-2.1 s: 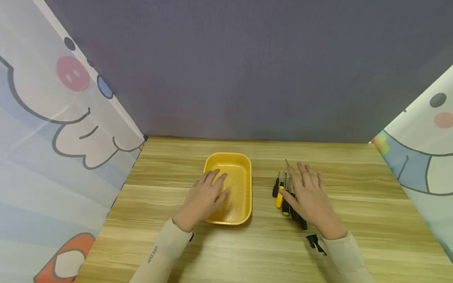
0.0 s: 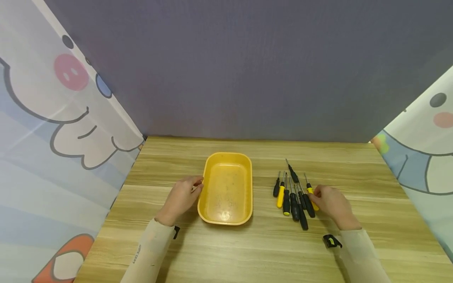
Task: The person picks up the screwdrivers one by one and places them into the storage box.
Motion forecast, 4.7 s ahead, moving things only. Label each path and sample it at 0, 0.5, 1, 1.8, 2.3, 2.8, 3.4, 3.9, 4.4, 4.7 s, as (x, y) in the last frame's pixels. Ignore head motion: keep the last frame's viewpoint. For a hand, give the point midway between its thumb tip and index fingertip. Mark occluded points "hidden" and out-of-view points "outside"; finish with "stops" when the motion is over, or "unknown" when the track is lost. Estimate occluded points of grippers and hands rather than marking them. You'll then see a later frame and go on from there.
yellow-handled screwdriver: (311, 193) (311, 193) (306, 193) (270, 185) (249, 187) (227, 188) (225, 195) (209, 196) stops
right hand: (315, 200) (316, 201) (311, 199) (273, 190) (250, 192) (229, 195) (226, 202) (229, 198) (253, 193) (270, 186)

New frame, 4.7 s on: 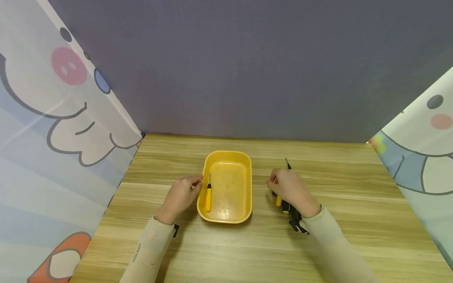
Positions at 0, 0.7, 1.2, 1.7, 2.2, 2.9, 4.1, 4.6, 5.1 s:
small black screwdriver: (290, 167) (290, 168) (289, 167) (289, 168) (283, 171) (255, 175) (218, 198) stops
right hand: (271, 185) (293, 175) (293, 174) (293, 174) (286, 176) (257, 179) (225, 199) (234, 195) (257, 191)

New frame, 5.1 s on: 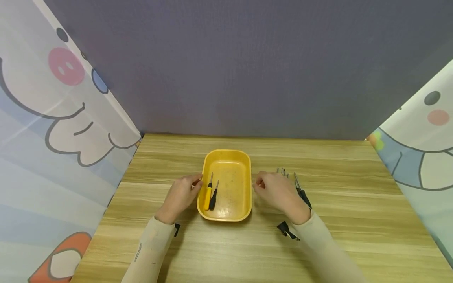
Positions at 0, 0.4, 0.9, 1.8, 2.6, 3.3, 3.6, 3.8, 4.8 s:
thick black-handled screwdriver: (291, 198) (291, 198) (291, 198) (292, 197) (291, 197) (292, 192) (284, 190) (277, 186) (233, 190)
right hand: (256, 189) (278, 189) (295, 195) (295, 201) (295, 200) (295, 195) (288, 192) (281, 189) (235, 192)

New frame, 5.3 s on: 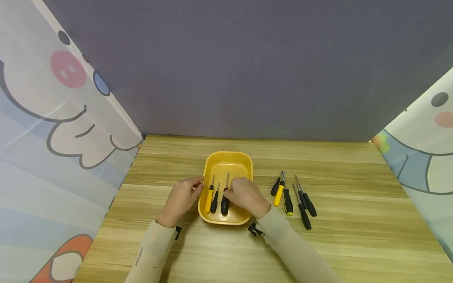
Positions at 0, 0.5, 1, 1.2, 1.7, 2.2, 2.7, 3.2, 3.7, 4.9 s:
black screwdriver with yellow end cap: (287, 197) (287, 197) (287, 197) (287, 197) (287, 200) (287, 199) (288, 199) (293, 189) (286, 185) (235, 197)
right hand: (232, 198) (236, 195) (266, 191) (276, 192) (290, 197) (289, 200) (289, 200) (296, 192) (288, 189) (234, 200)

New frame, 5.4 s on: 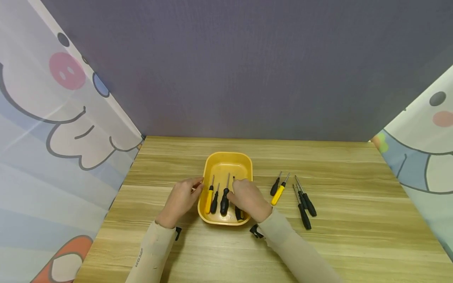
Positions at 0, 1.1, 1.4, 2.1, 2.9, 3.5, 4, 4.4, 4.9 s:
yellow-handled screwdriver: (280, 190) (280, 190) (279, 191) (279, 191) (278, 192) (257, 191) (234, 198) stops
right hand: (233, 200) (278, 191) (286, 193) (285, 194) (282, 194) (259, 193) (235, 202) stops

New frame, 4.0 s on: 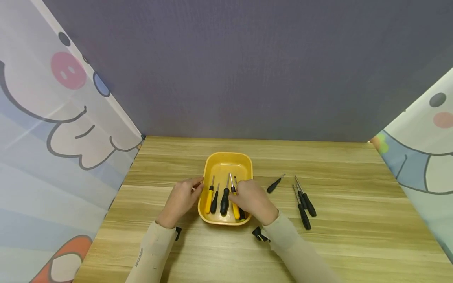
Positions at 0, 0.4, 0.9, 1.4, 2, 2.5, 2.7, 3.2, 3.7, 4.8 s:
black-handled screwdriver: (306, 199) (306, 199) (306, 199) (306, 199) (306, 199) (306, 199) (306, 199) (306, 198) (304, 196) (262, 193)
right hand: (235, 202) (233, 203) (234, 202) (255, 197) (295, 199) (309, 201) (310, 202) (309, 202) (308, 201) (265, 195)

